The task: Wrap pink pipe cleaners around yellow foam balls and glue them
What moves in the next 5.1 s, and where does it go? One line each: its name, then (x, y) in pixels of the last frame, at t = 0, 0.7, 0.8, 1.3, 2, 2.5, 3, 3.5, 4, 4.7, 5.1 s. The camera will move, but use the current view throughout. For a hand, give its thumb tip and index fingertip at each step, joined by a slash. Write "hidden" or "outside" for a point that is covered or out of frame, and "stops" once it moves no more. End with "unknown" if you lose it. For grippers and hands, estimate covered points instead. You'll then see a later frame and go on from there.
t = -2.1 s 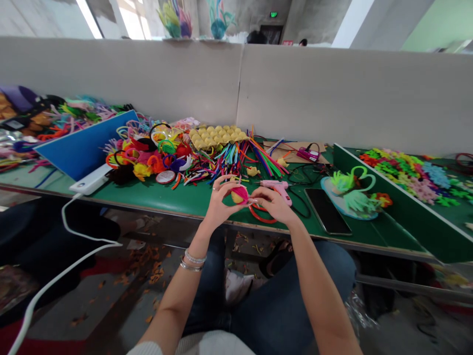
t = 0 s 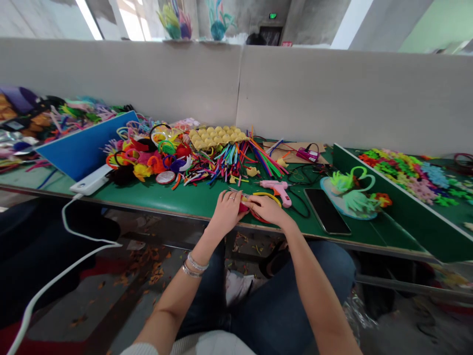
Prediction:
yellow foam ball wrapped in pink pipe cleaner: (243, 207) (239, 199) (236, 197) (232, 189) (233, 191) stops
pink hot glue gun: (278, 188) (278, 188) (278, 188) (278, 188) (278, 188) (275, 187) (279, 188) (283, 173) (265, 176) (259, 181) (258, 181)
left hand: (248, 210)/(244, 193) (243, 206)/(239, 190) (242, 205)/(238, 188) (236, 190)/(236, 184) (236, 192)/(238, 187) (236, 192)/(237, 188) (238, 193)/(239, 188) (239, 194)/(239, 190) (243, 198)/(237, 189) (237, 198)/(231, 186) (240, 198)/(231, 187)
right hand: (244, 202)/(245, 207) (250, 199)/(259, 207) (255, 196)/(262, 203) (291, 174)/(290, 186) (287, 185)/(291, 189) (276, 193)/(288, 193) (276, 193)/(286, 192) (278, 184)/(292, 180) (264, 188)/(276, 179) (264, 193)/(268, 184) (264, 194)/(267, 184)

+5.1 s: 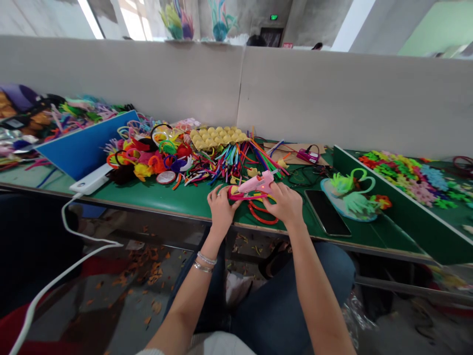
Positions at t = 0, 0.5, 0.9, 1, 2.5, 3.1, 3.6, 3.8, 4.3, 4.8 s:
right hand: (265, 195)/(268, 186) (265, 195)/(266, 186) (266, 195)/(266, 186) (266, 195)/(266, 186) (271, 193)/(272, 184) (273, 192)/(275, 184) (274, 192)/(275, 182) (274, 192)/(275, 183) (271, 191)/(276, 181) (271, 189)/(276, 181)

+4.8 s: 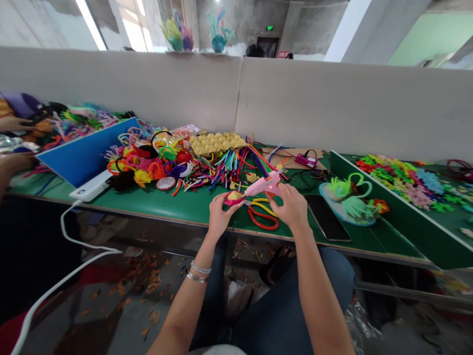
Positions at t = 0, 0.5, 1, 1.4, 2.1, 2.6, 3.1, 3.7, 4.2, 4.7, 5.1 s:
pink hot glue gun: (266, 184) (266, 184) (268, 183) (270, 184) (273, 184) (275, 184) (274, 183) (293, 191) (288, 195) (292, 199) (292, 199)
left hand: (239, 203)/(232, 194) (240, 204)/(234, 193) (241, 205)/(234, 193) (241, 204)/(235, 193) (240, 206)/(234, 193) (240, 207)/(234, 193) (241, 207)/(234, 193) (239, 201)/(233, 193) (242, 205)/(233, 195) (241, 200)/(241, 187) (243, 201)/(243, 188)
right hand: (270, 195)/(275, 187) (273, 195)/(275, 186) (274, 194)/(277, 185) (276, 194)/(278, 184) (279, 194)/(280, 184) (280, 194)/(282, 184) (277, 195)/(281, 184) (290, 195)/(300, 195) (288, 186)/(292, 189) (292, 192)/(291, 188) (255, 203)/(260, 199)

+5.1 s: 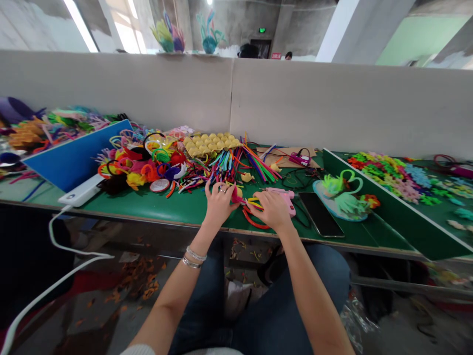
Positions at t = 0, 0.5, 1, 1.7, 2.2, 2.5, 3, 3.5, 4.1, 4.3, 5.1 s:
left hand: (237, 201)/(237, 188) (238, 201)/(238, 187) (238, 203)/(236, 190) (238, 205)/(235, 191) (240, 206)/(236, 192) (242, 204)/(236, 192) (241, 204)/(238, 195) stops
right hand: (249, 203)/(253, 199) (248, 204)/(250, 208) (248, 203)/(252, 214) (247, 204)/(256, 216) (248, 205)/(255, 218) (249, 205)/(254, 217) (250, 205)/(256, 218) stops

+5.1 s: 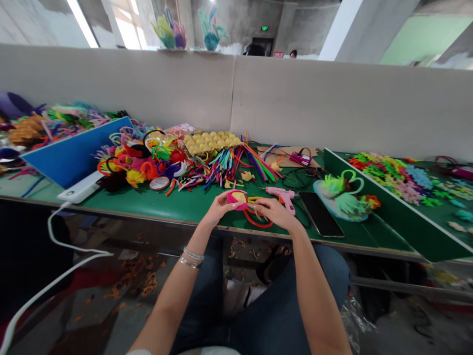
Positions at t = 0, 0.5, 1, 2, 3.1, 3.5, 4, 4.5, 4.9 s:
left hand: (239, 204)/(240, 193) (236, 200)/(237, 191) (238, 205)/(240, 195) (242, 205)/(238, 192) (248, 213)/(246, 197) (243, 208)/(239, 193) (235, 199)/(235, 191) (237, 201)/(237, 194) (236, 204)/(236, 194)
right hand: (251, 205)/(258, 215) (253, 206)/(257, 210) (251, 209)/(256, 214) (253, 202)/(253, 190) (247, 209)/(249, 184) (255, 207)/(253, 191) (252, 203)/(253, 203) (251, 206)/(252, 206) (252, 207)/(254, 209)

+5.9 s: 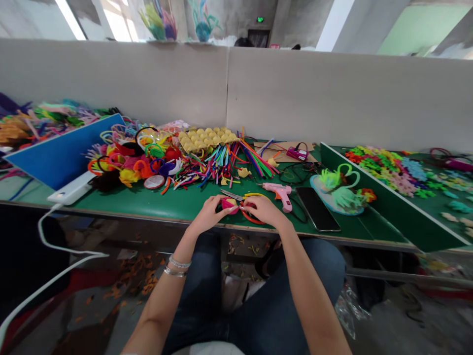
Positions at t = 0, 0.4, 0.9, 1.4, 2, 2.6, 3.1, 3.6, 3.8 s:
yellow foam ball wrapped in pink pipe cleaner: (229, 205) (226, 206) (220, 208) (220, 207) (221, 209) (223, 208) (227, 208) stops
left hand: (232, 209)/(230, 200) (226, 210)/(224, 198) (225, 217)/(221, 201) (222, 214)/(219, 193) (215, 215)/(227, 202) (214, 209)/(227, 202) (224, 214)/(228, 201) (227, 216)/(232, 202) (227, 216)/(233, 200)

